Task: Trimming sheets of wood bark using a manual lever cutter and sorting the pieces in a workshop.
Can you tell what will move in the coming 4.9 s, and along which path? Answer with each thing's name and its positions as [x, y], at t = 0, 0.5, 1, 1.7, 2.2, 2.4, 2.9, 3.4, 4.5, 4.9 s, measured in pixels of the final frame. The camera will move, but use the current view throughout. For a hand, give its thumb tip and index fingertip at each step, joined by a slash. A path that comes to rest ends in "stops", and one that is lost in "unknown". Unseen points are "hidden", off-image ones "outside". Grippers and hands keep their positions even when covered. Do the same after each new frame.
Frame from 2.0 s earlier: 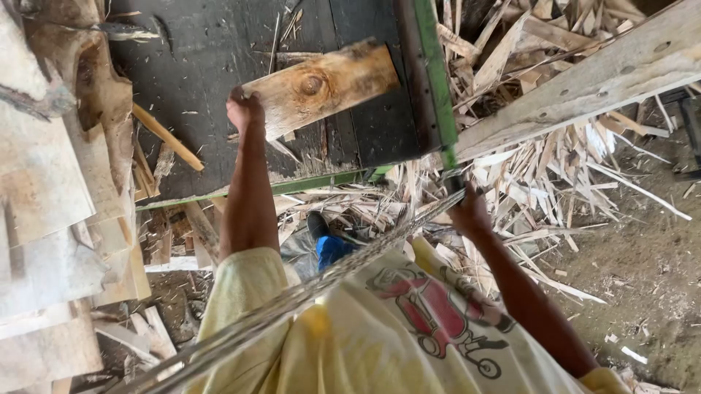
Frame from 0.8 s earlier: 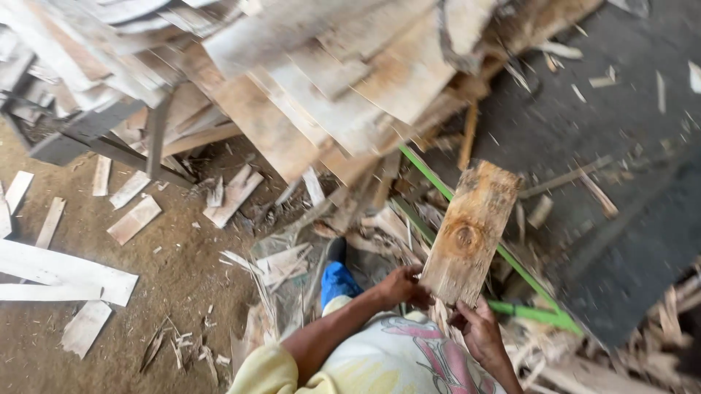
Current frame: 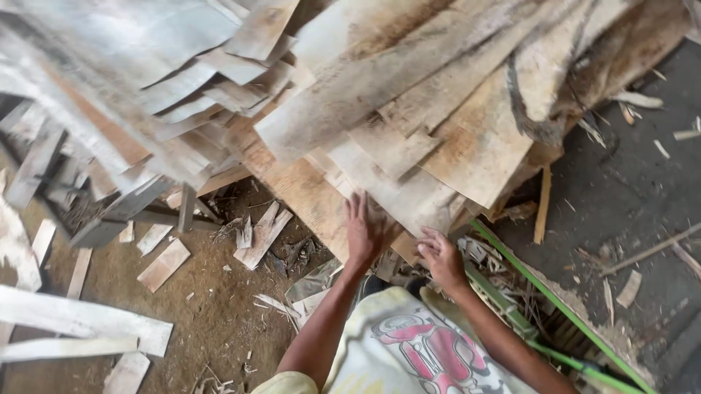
short veneer piece with round knot: [265, 24] [265, 24] [265, 24] [280, 21] [267, 13] outside outside outside stops
long tapered veneer sheet: [383, 77] [383, 77] [383, 77] [383, 77] [383, 77] [383, 77] [383, 77] [384, 76] [463, 155] [464, 177]
left hand: [386, 216]/[366, 191] [372, 205]/[355, 189] [357, 186]/[345, 172] [316, 145]/[295, 133] [313, 144]/[294, 132] [316, 149]/[295, 137] [310, 160]/[286, 146] [299, 151]/[262, 135] [367, 290]/[395, 250] [369, 269]/[371, 233]
right hand: [421, 246]/[422, 229] [455, 232]/[455, 228] [403, 163]/[404, 155] [286, 73]/[299, 74] [293, 68]/[299, 67] [299, 56]/[304, 58] [284, 50]/[285, 35] [403, 181]/[413, 167] [422, 191]/[433, 185] [432, 243]/[453, 235]

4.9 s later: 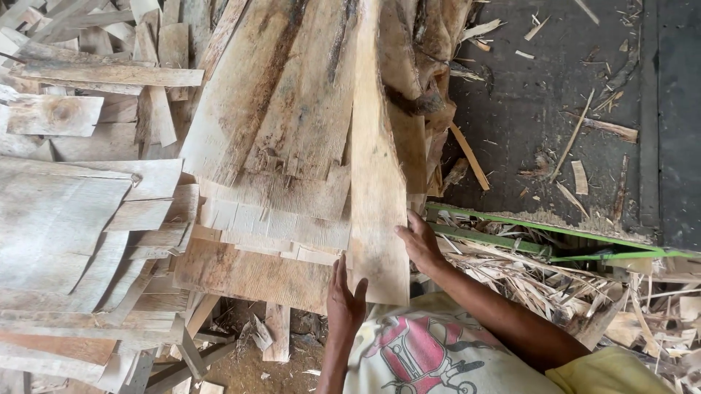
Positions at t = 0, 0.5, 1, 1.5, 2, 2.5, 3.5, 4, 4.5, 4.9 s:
long tapered veneer sheet: [378, 164] [450, 191] [522, 170] [561, 132] [551, 89] stops
curved dark bark strip: [411, 104] [411, 104] [411, 104] [411, 104] [411, 104] [412, 105] [447, 68] outside hidden hidden
left hand: [364, 281]/[345, 254] [419, 305]/[419, 300] [485, 267]/[481, 255] [437, 163]/[426, 146] [387, 113]/[363, 108] [386, 112]/[360, 109] [386, 112]/[359, 107] [406, 99]/[376, 80] [411, 90]/[382, 79] [409, 97]/[381, 80]
right hand: [396, 226]/[409, 208] [474, 258]/[478, 244] [538, 214]/[553, 202] [581, 168]/[596, 157] [499, 122]/[508, 100] [431, 109]/[429, 109] [442, 95]/[449, 65] [542, 31]/[533, 25] [629, 10]/[633, 8] [415, 46]/[421, 51]

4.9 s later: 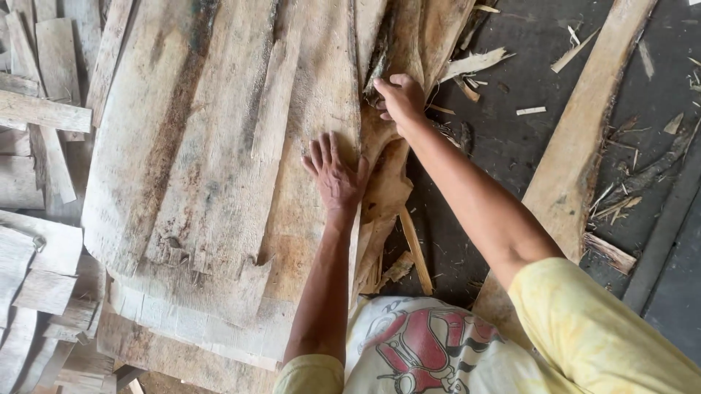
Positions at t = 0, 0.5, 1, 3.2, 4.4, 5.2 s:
short rough bark scrap: [379, 63] [402, 75] [516, 93] hidden hidden hidden
pale veneer piece with hole: hidden hidden hidden hidden [478, 72] [470, 155]
left hand: [362, 156]/[327, 132] [360, 157]/[324, 131] [362, 150]/[325, 122] [370, 119]/[336, 92] [378, 120]/[347, 91] [389, 142]/[364, 111]
right hand: [379, 84]/[395, 81] [415, 105]/[419, 106] [550, 136]/[542, 135] outside [468, 207]/[465, 194] [442, 256]/[461, 218]

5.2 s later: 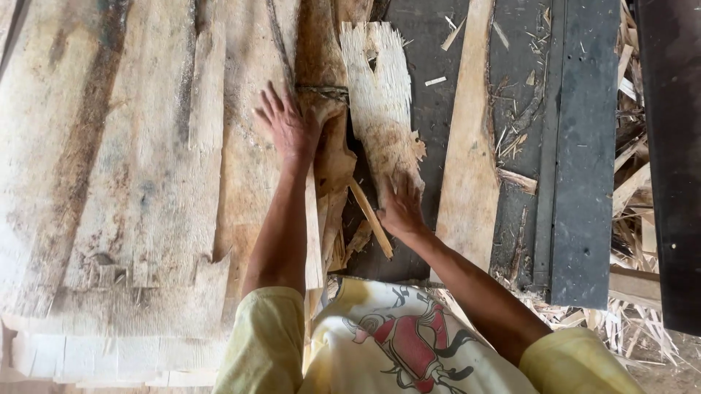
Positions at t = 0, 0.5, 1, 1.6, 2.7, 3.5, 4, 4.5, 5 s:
green cutter lever with blade: [674, 164] [674, 164] [674, 164] [674, 164] outside [655, 227] [644, 216] [662, 223] [675, 225]
pale veneer piece with hole: [383, 109] [427, 120] [465, 171] [511, 240] [620, 197] [603, 192] [559, 176] [573, 187] [624, 206]
left hand: [309, 108]/[279, 77] [411, 190]/[388, 170] [454, 242]/[447, 237] [505, 310]/[494, 304] [595, 260]/[582, 251] [587, 233]/[578, 235] [559, 233]/[543, 234] [590, 261]/[561, 228] [582, 247]/[582, 247]
right hand: [381, 211]/[388, 169] [451, 220]/[454, 193] [474, 267]/[478, 244] [525, 316]/[529, 294] outside [668, 365]/[693, 343] [653, 361]/[674, 342] [681, 373]/[698, 353] outside

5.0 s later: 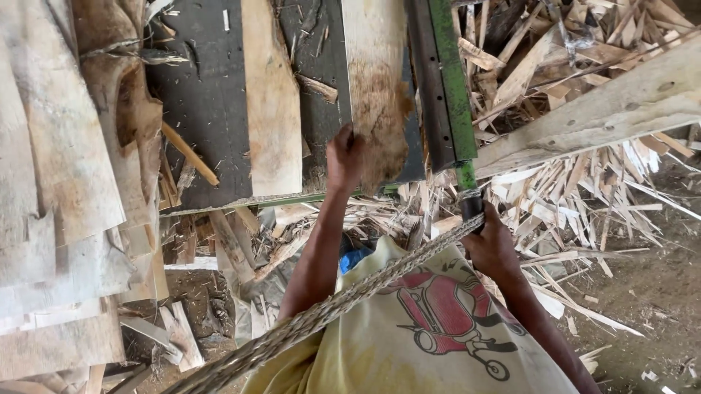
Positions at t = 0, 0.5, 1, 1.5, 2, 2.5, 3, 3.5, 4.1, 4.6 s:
green cutter lever with blade: [447, 93] [454, 96] [456, 96] [438, 105] [444, 92] [445, 108] [452, 108] [434, 110] [433, 104] [434, 91]
pale veneer piece with hole: [378, 88] [393, 88] [393, 91] [394, 87] [366, 93] [278, 96] [317, 120] [316, 120] [316, 108] [308, 105]
left hand: [357, 138]/[362, 139] [382, 130]/[362, 107] [386, 123]/[364, 100] [389, 127]/[369, 105] [362, 139]/[350, 127] [331, 112]/[329, 111] [361, 116]/[354, 122] [362, 113]/[357, 120] [336, 159]/[322, 151] [332, 167]/[319, 152]
right hand: [465, 234]/[477, 204] [460, 225]/[480, 194] [465, 217]/[476, 192] [437, 217]/[451, 204] [451, 219]/[465, 204] [451, 222]/[468, 205] [470, 216]/[461, 203] [433, 221]/[450, 207] [434, 221]/[449, 216] [435, 225]/[453, 216]

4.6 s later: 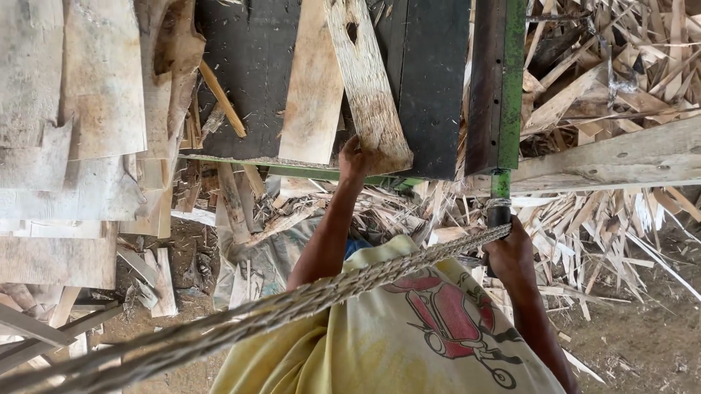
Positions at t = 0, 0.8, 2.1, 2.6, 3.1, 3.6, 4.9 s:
green cutter lever with blade: [498, 98] [506, 108] [503, 106] [475, 112] [496, 84] [498, 113] hidden
pale veneer piece with hole: [367, 82] [380, 91] [365, 76] [370, 69] [360, 110] [198, 71] [34, 237]
left hand: [374, 150]/[364, 132] [353, 163]/[349, 160] [338, 98]/[337, 98] [343, 83]/[330, 85] [332, 127]/[332, 125] [177, 119]/[204, 118] [218, 229]/[221, 223]
right hand: [473, 229]/[491, 225] [479, 226]/[494, 222] [485, 231]/[500, 224] [461, 233]/[473, 221] [480, 232]/[490, 229] [490, 229]/[506, 218] unknown

